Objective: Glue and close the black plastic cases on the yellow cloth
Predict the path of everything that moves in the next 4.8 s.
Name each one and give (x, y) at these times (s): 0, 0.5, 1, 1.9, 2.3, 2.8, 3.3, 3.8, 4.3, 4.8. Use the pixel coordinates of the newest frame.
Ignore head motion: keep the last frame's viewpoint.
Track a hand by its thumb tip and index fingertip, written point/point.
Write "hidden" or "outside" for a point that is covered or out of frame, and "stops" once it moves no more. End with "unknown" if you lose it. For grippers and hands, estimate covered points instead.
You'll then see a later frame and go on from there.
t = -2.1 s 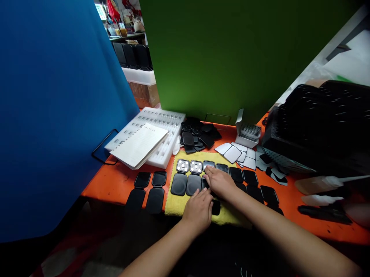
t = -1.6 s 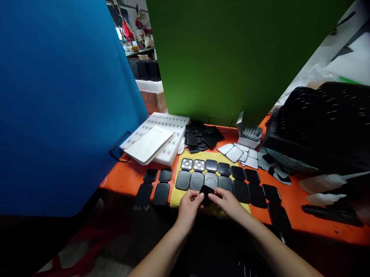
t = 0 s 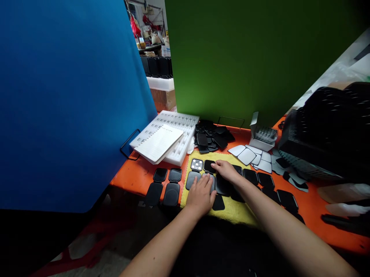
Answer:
black hinged plastic case: (195, 174) (195, 174) (195, 174) (195, 174) (195, 174) (196, 175) (196, 174) (210, 212) (224, 219) (223, 218)
flat black square insert: (219, 202) (219, 202) (219, 202) (220, 202) (217, 210) (221, 186) (229, 183) (225, 200) (223, 204) (221, 203)
left hand: (216, 193)/(214, 178) (216, 192)/(215, 178) (216, 192)/(215, 179) (222, 212)/(221, 196) (208, 213)/(221, 209) (200, 179)/(191, 165) (200, 179)/(192, 168) (219, 224)/(218, 208) (233, 232)/(229, 209) (233, 232)/(228, 207)
right hand: (212, 164)/(216, 171) (211, 165)/(217, 171) (209, 165)/(216, 169) (225, 169)/(220, 167) (226, 199)/(222, 205) (226, 186)/(227, 191) (235, 187)/(235, 190) (234, 203)/(236, 210) (232, 205)/(234, 212) (230, 204)/(232, 211)

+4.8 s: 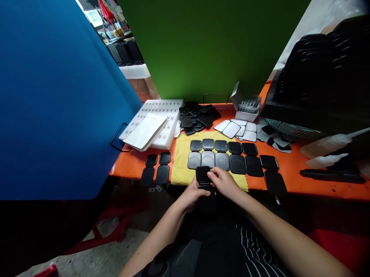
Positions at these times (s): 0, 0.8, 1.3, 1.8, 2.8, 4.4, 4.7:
black hinged plastic case: (205, 186) (206, 187) (203, 183) (203, 180) (179, 162) (181, 156) (181, 156)
black hinged plastic case: (272, 174) (272, 174) (272, 174) (272, 174) (272, 174) (271, 170) (293, 163)
flat black square insert: (203, 175) (204, 175) (202, 170) (202, 169) (180, 150) (181, 146) (181, 146)
left hand: (211, 195)/(209, 177) (211, 195)/(209, 176) (208, 189)/(207, 172) (203, 171)/(207, 168) (181, 151)/(176, 144) unknown
right hand: (209, 173)/(212, 179) (210, 173)/(214, 179) (210, 168)/(211, 173) (203, 165)/(200, 169) (218, 163)/(212, 172) (274, 196)/(272, 177) (314, 181)/(301, 167)

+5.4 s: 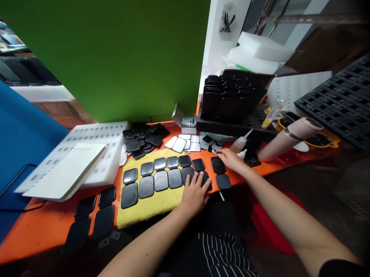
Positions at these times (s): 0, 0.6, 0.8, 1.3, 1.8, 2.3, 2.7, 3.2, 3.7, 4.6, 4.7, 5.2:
black hinged plastic case: (174, 172) (174, 172) (174, 172) (174, 172) (174, 172) (174, 172) (174, 172) (174, 172) (174, 172) (176, 171) (177, 169) (170, 185)
black hinged plastic case: (187, 168) (187, 168) (187, 168) (187, 168) (188, 169) (181, 158) (176, 158) (193, 179) (185, 183) stops
black hinged plastic case: (200, 170) (206, 176) (206, 174) (203, 171) stops
left hand: (212, 197)/(212, 179) (203, 158)/(205, 156) (206, 158)/(205, 159) (207, 165)/(206, 159) (197, 185)/(192, 167) (185, 167)/(184, 160) (162, 157)/(162, 152) (193, 159)/(193, 161) (183, 184)/(178, 170) (178, 192)/(170, 174) (173, 196)/(171, 180) (180, 214)/(185, 208)
right hand: (219, 154)/(216, 152) (225, 174)/(223, 167) (222, 175)/(221, 167) (219, 176)/(217, 168) (216, 175)/(215, 167) (199, 189)/(195, 180) (203, 186)/(199, 176) (211, 183)/(207, 174) (193, 190)/(188, 180) unknown

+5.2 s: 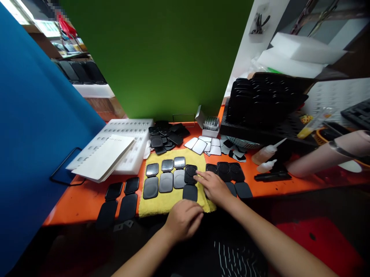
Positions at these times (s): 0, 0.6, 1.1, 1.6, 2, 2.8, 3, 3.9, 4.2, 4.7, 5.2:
black hinged plastic case: (190, 183) (192, 176) (192, 195) (192, 195) (192, 195) (192, 195) (193, 180) (195, 178) (200, 179) (196, 180) (196, 180)
black hinged plastic case: (212, 170) (212, 170) (204, 169) (201, 176) (190, 174) (212, 175) stops
left hand: (200, 214)/(205, 209) (206, 190)/(207, 181) (201, 168)/(199, 161) (197, 173)/(191, 161) (188, 172)/(180, 159) (202, 187)/(203, 177) (197, 201)/(197, 184) (198, 197)/(197, 183) (208, 199)/(201, 182) (187, 191)/(183, 174) (188, 187)/(181, 172)
right hand: (206, 184)/(195, 178) (210, 201)/(208, 178) (214, 192)/(211, 175) (216, 189)/(209, 182) (217, 189)/(209, 184) (216, 195)/(212, 183) (207, 197)/(205, 179) unknown

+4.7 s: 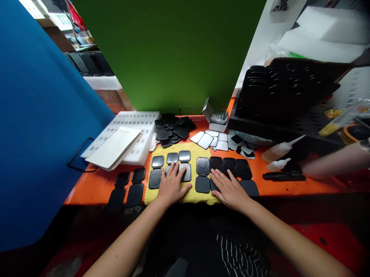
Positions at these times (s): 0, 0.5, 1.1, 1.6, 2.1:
black hinged plastic case: (185, 166) (185, 166) (185, 166) (191, 175) (190, 172)
left hand: (190, 184)/(186, 168) (191, 181)/(185, 166) (180, 178)/(172, 162) (199, 193)/(193, 173) (192, 193)/(192, 176)
right hand: (213, 192)/(209, 174) (213, 191)/(208, 173) (189, 161)/(187, 157) (200, 169)/(195, 164) (199, 181)/(196, 170)

